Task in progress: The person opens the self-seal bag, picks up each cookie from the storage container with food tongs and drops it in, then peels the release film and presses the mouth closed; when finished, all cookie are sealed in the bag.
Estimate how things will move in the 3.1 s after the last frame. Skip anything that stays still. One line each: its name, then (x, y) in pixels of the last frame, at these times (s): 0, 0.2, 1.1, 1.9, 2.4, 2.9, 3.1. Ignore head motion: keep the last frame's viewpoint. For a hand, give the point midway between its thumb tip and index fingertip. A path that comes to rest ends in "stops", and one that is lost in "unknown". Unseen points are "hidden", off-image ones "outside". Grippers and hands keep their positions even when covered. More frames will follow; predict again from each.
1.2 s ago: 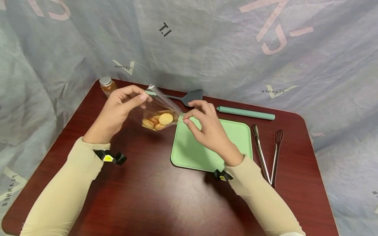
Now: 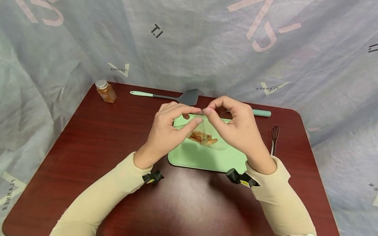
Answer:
clear self-seal bag of cookies: (202, 130) (202, 133) (194, 136) (195, 137) (195, 136) (194, 130) (188, 123)
thin clear release film strip: hidden hidden hidden hidden hidden (210, 115) (220, 113)
left hand: (203, 117) (206, 118) (202, 113) (199, 118) (200, 118) (191, 113) (182, 106)
right hand: (209, 112) (209, 111) (212, 113) (206, 115) (210, 117) (223, 113) (234, 113)

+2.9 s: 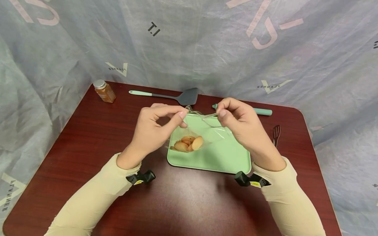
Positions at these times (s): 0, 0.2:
clear self-seal bag of cookies: (191, 132) (185, 124)
thin clear release film strip: (209, 115) (219, 113)
left hand: (188, 114) (179, 107)
right hand: (221, 114) (233, 113)

